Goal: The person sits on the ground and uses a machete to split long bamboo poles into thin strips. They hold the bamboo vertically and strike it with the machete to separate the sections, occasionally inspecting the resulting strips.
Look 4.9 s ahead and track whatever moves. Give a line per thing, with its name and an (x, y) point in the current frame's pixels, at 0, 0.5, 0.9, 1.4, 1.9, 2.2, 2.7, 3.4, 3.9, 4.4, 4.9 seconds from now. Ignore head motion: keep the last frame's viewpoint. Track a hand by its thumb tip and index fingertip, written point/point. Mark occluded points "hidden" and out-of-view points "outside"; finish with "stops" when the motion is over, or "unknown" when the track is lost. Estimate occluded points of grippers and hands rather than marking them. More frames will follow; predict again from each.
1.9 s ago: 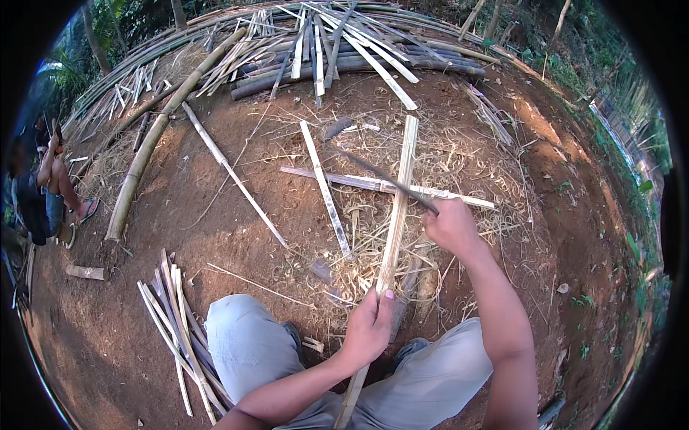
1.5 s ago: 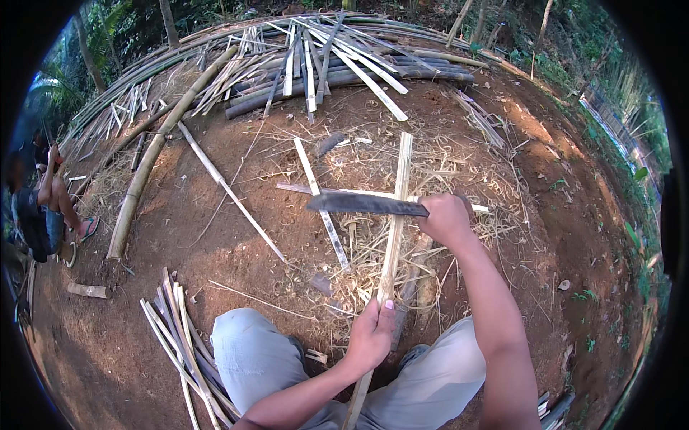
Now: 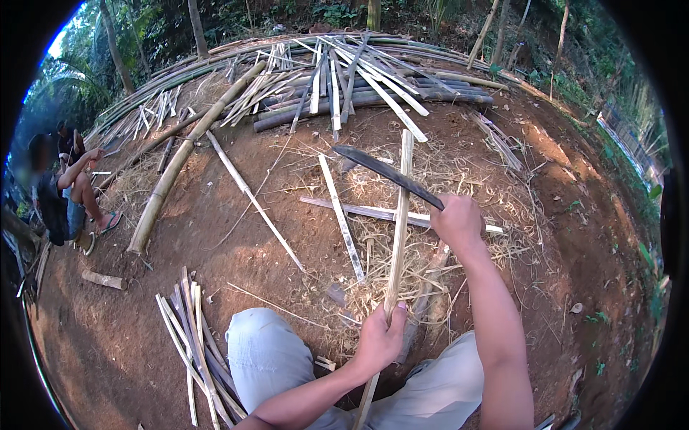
machete with curved wooden handle: (405, 181) (383, 227) (387, 237) (390, 213) (411, 209) (426, 208) (358, 289) (398, 205) (399, 197) (407, 189) (420, 198)
flat bamboo strip, dark outside and pale inside: (394, 279) (382, 273) (375, 270) (381, 286) (367, 277) (369, 276) (379, 269) (390, 290) (388, 293) (397, 294) (371, 285)
left hand: (400, 305)/(397, 320) (390, 299)/(389, 321) (383, 290)/(379, 311) (390, 295)/(383, 314) (356, 278)/(375, 301) (360, 278)/(377, 298) (375, 291)/(385, 301) (382, 299)/(396, 317) (380, 303)/(394, 321) (386, 304)/(399, 323) (369, 288)/(375, 304)
right hand: (436, 206)/(439, 212) (421, 220)/(423, 219) (419, 228)/(421, 227) (426, 213)/(427, 214) (429, 238)/(438, 237) (429, 252)/(439, 262) (396, 287)/(400, 282) (427, 224)/(430, 225) (426, 214)/(430, 216) (430, 203)/(438, 202) (426, 227)/(436, 235)

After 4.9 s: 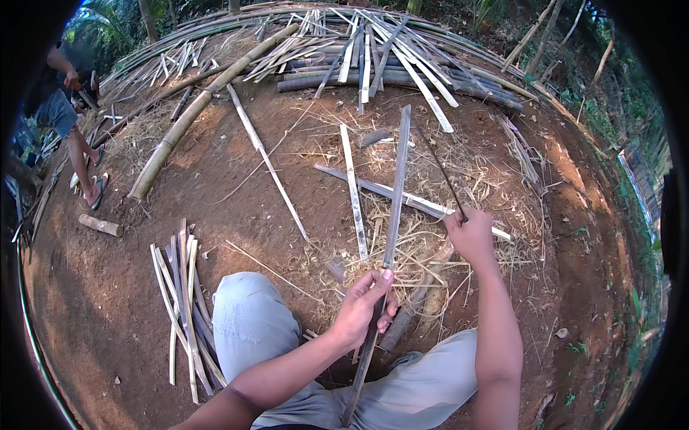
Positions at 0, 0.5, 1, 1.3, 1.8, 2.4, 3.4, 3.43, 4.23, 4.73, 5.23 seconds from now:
machete with curved wooden handle: (450, 188) (380, 251) (369, 272) (389, 260) (392, 251) (376, 243) (462, 182) (456, 186) (421, 221) (374, 252) (433, 192)
flat bamboo strip, dark outside and pale inside: (388, 267) (383, 258) (381, 261) (392, 261) (393, 261) (381, 277) (370, 262) (370, 264) (316, 216) (266, 220) (281, 251)
left hand: (385, 270)/(388, 288) (385, 260)/(391, 272) (380, 266)/(387, 270) (389, 278)/(393, 281) (388, 282)/(391, 280) (383, 290)/(387, 293) (366, 278)/(374, 280) (367, 279)/(375, 281) (321, 241)/(342, 241) (282, 244)/(288, 232) (251, 284)/(226, 239)
right hand: (450, 219)/(458, 229) (413, 263)/(420, 264) (392, 271)/(402, 269) (412, 258)/(418, 262) (408, 254)/(416, 258) (413, 234)/(419, 238) (435, 187)/(436, 204) (429, 190)/(430, 208) (389, 238)/(382, 240) (352, 276)/(354, 274) (405, 232)/(409, 224)

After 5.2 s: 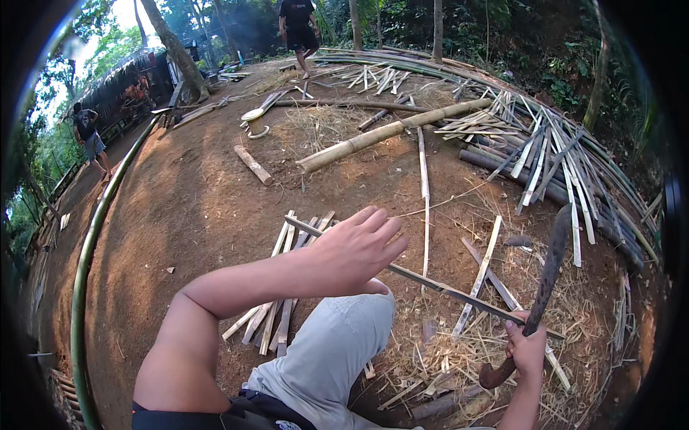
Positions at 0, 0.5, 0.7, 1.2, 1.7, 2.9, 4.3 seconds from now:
machete with curved wooden handle: (541, 301) (535, 291) (478, 300) (459, 311) (530, 287) (535, 313) (484, 291)
flat bamboo strip, dark outside and pale inside: (420, 279) (465, 300) (494, 304) (495, 300) (489, 307) (499, 318) (464, 329)
left hand: (391, 284)/(398, 243) (451, 312)/(430, 331) (472, 313)/(461, 333) (459, 333)/(449, 339) (442, 346)/(432, 348) (457, 318)/(466, 357) (442, 344)/(435, 360)
right hand: (506, 322)/(511, 318) (515, 313)/(521, 319) (481, 330)/(490, 340) (485, 338)/(485, 340) (536, 327)/(535, 327) (504, 319)/(504, 321) (480, 317)/(497, 334)

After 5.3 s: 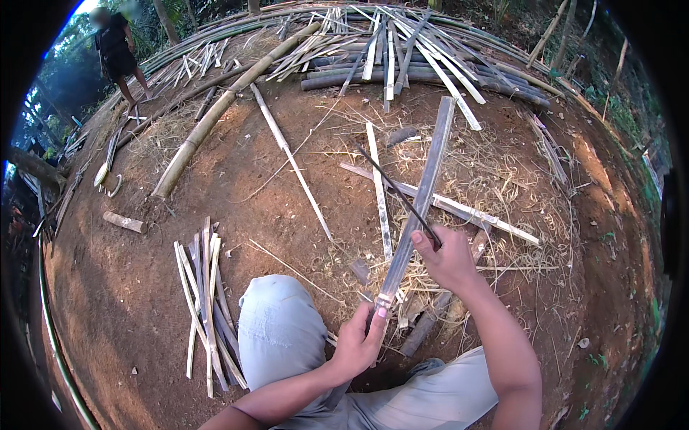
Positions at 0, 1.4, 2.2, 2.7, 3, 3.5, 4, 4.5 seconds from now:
machete with curved wooden handle: (413, 212) (450, 187) (430, 169) (423, 115) (416, 138) (420, 97) (415, 102) (484, 87)
flat bamboo strip, dark outside and pale inside: (394, 274) (423, 252) (417, 245) (411, 242) (407, 245) (403, 241) (406, 247) (413, 245)
left hand: (383, 313)/(378, 321) (426, 226)/(437, 251) (414, 240)/(425, 266) (406, 237)/(418, 266) (405, 238)/(416, 267) (404, 239)/(416, 267) (401, 236)/(413, 265) (403, 242)/(415, 273)
right hand: (412, 234)/(432, 250) (456, 223)/(489, 232) (457, 188)/(493, 195) (439, 156)/(481, 162) (442, 133)/(486, 144) (441, 135)/(488, 144) (439, 119)/(487, 134) (478, 86)/(510, 127)

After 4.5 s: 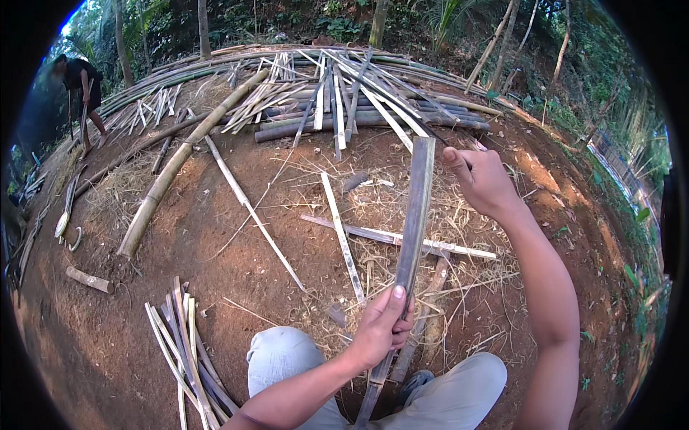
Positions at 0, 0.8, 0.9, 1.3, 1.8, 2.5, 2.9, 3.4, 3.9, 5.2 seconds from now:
machete with curved wooden handle: (447, 145) (366, 301) (366, 302) (417, 138) (437, 205) (457, 246) (364, 353) (372, 325) (457, 212) (383, 343)
flat bamboo strip, dark outside and pale inside: (403, 285) (387, 276) (389, 277) (394, 289) (395, 291) (401, 311) (386, 313) (389, 311) (408, 323) (391, 310)
left hand: (395, 285)/(408, 307) (371, 264)/(387, 308) (374, 267)/(389, 310) (383, 272)/(397, 309) (382, 261)/(407, 295) (381, 339)/(391, 368) (373, 334)/(389, 357) (375, 345)/(386, 366) (389, 354)/(394, 383) (404, 376)/(386, 373)
right hand: (444, 149)/(467, 173) (377, 315)/(413, 286) (378, 312)/(415, 281) (420, 174)/(451, 187) (404, 246)/(405, 244) (450, 265)/(432, 281) (380, 364)/(401, 348) (381, 346)/(408, 326) (449, 225)/(455, 248) (392, 339)/(423, 317)

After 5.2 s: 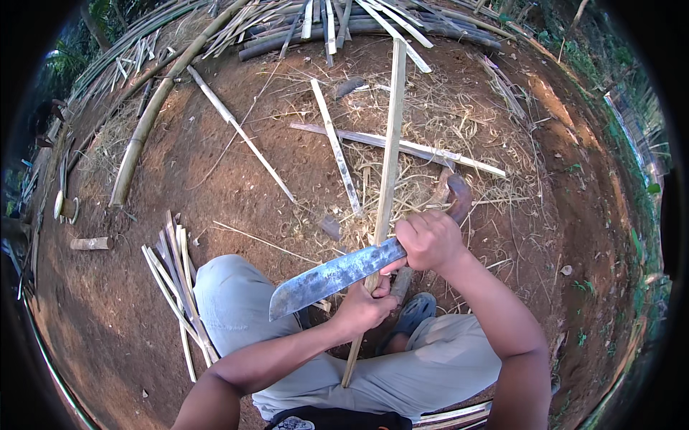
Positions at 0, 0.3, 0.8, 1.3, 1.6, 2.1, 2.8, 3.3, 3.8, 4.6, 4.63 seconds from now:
machete with curved wooden handle: (371, 260) (388, 188) (385, 230) (447, 106) (422, 146) (480, 147) (428, 209) (435, 207) (457, 199) (500, 181) (501, 182)
flat bamboo strip, dark outside and pale inside: (382, 220) (383, 227) (388, 229) (399, 243) (393, 238) (390, 229) (375, 239) (393, 252) (410, 233) (448, 218) (448, 219)
left hand: (397, 302)/(377, 297) (397, 302)/(377, 298) (399, 307)/(378, 302) (404, 306)/(386, 299) (402, 306)/(383, 299) (381, 256)/(387, 282) (366, 260)/(386, 260) (370, 261)/(401, 268) (385, 272)/(402, 289) (395, 287)/(406, 302) (394, 287)/(406, 300)
right hand: (382, 255)/(419, 230) (398, 213)/(436, 204) (396, 223)/(428, 209) (434, 128)/(460, 142) (433, 147)/(455, 149) (473, 144)/(471, 175) (404, 241)/(408, 249) (401, 235)/(407, 240) (422, 207)/(424, 214) (478, 166)/(476, 173) (480, 166)/(478, 173)

